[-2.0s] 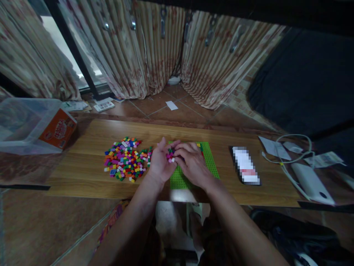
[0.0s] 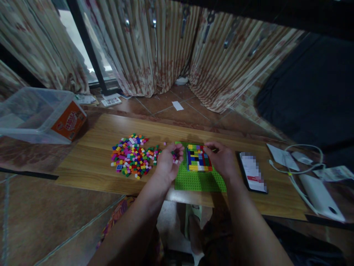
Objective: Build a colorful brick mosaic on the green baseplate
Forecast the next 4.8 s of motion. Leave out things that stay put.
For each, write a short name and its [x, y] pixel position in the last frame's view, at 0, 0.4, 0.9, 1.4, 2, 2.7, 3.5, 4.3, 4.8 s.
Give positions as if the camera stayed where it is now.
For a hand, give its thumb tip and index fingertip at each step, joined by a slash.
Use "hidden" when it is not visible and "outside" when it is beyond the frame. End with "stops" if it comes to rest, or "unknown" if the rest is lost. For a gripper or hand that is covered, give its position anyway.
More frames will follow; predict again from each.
left hand: [175, 145]/[180, 146] [175, 145]/[180, 145] [175, 145]/[181, 146] [174, 143]/[180, 145] [172, 137]/[184, 142] [173, 146]/[170, 145] [181, 148]/[182, 144] [184, 148]/[187, 145] [184, 148]/[184, 145]
right hand: [204, 147]/[203, 146] [201, 148]/[201, 146] [202, 146]/[200, 146] [200, 148]/[200, 146] [181, 159]/[178, 159] [196, 150]/[196, 149] [196, 149]/[196, 148] [189, 153]/[186, 149] [201, 146]/[201, 147]

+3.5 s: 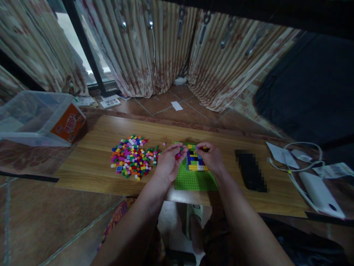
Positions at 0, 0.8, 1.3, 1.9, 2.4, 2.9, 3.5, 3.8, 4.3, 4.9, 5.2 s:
small white brick: hidden hidden hidden hidden hidden hidden hidden hidden [191, 151] [193, 151] [204, 145]
left hand: [181, 149]/[181, 145] [183, 148]/[186, 145] [183, 148]/[183, 146] [185, 143]/[185, 148] [181, 141]/[184, 147] [183, 141]/[184, 147] [192, 151]/[190, 153] [191, 160]/[196, 160] [191, 157]/[195, 158] [194, 155]/[196, 159] [192, 152]/[194, 156]
right hand: [195, 149]/[196, 148] [189, 153]/[185, 149] [200, 146]/[200, 147] [196, 151]/[193, 151] [197, 150]/[194, 150] [195, 147]/[196, 144] [198, 144]/[196, 142] [188, 155]/[185, 153] [193, 151]/[191, 155] [194, 152]/[193, 153] [205, 147]/[204, 146]

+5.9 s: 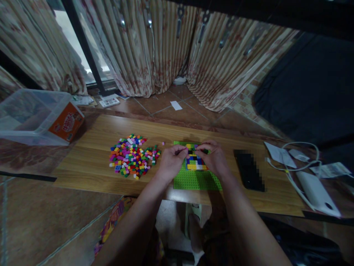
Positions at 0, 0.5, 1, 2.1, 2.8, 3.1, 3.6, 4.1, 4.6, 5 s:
left hand: [188, 150]/[190, 154] [188, 150]/[190, 154] [185, 151]/[189, 154] [186, 149]/[189, 148] [180, 145]/[181, 146] [180, 146]/[181, 146] [173, 141]/[179, 144] [172, 139]/[183, 144] [178, 144]/[183, 145] [182, 149]/[183, 148]
right hand: [195, 151]/[196, 150] [195, 151]/[196, 152] [197, 150]/[196, 151] [201, 147]/[199, 147] [195, 150]/[194, 151] [195, 150]/[194, 151] [196, 149]/[194, 150] [182, 153]/[178, 149] [186, 151]/[183, 150] [199, 145]/[197, 143]

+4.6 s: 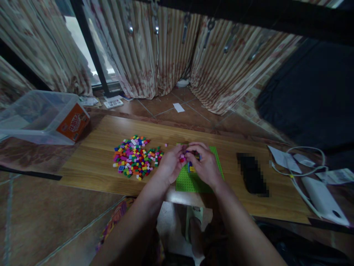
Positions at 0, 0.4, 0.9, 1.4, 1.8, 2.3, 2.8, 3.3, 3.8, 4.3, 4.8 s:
left hand: [181, 146]/[186, 147] [185, 151]/[186, 150] [192, 157]/[194, 152] [190, 158]/[198, 155] [192, 158]/[198, 154] [191, 157]/[199, 155] [193, 156]/[197, 155] [175, 138]/[188, 145] [178, 139]/[189, 146] [185, 148]/[188, 150] [194, 154]/[196, 159]
right hand: [189, 153]/[186, 152] [202, 147]/[200, 145] [198, 151]/[192, 150] [196, 151]/[189, 153] [201, 147]/[198, 145] [197, 149]/[195, 147] [196, 149]/[194, 149] [190, 153]/[185, 151] [184, 157]/[182, 158] [201, 150]/[196, 149] [197, 154]/[194, 153]

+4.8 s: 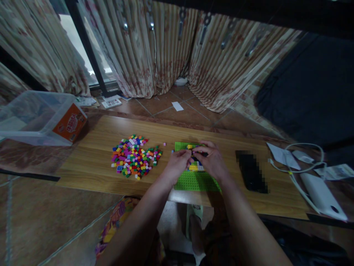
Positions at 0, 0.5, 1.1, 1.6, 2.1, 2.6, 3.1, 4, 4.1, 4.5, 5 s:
left hand: [193, 152]/[194, 158] [194, 151]/[196, 158] [193, 152]/[195, 158] [185, 145]/[186, 149] [173, 138]/[184, 143] [176, 137]/[186, 144] [186, 149]/[188, 156] [182, 152]/[185, 155] [182, 155]/[187, 155] [187, 157]/[194, 152] [188, 158]/[195, 152]
right hand: [195, 153]/[192, 151] [197, 148]/[195, 147] [194, 149]/[194, 148] [194, 149]/[193, 149] [190, 151]/[185, 148] [184, 155]/[181, 155] [188, 153]/[185, 152] [195, 149]/[193, 150] [192, 150]/[190, 152] [191, 149]/[190, 150] [195, 147]/[194, 148]

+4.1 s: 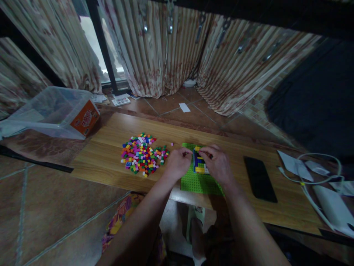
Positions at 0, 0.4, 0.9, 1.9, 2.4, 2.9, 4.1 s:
left hand: [190, 156]/[195, 157] [194, 159]/[202, 154] [196, 159]/[203, 154] [194, 155]/[197, 153] [198, 154]/[200, 153] [198, 154]/[200, 151] [196, 157]/[200, 154]
right hand: [201, 152]/[198, 153] [199, 150]/[198, 152] [203, 149]/[202, 150] [208, 146]/[206, 148] [203, 151]/[200, 151] [200, 151]/[197, 153] [203, 150]/[202, 149]

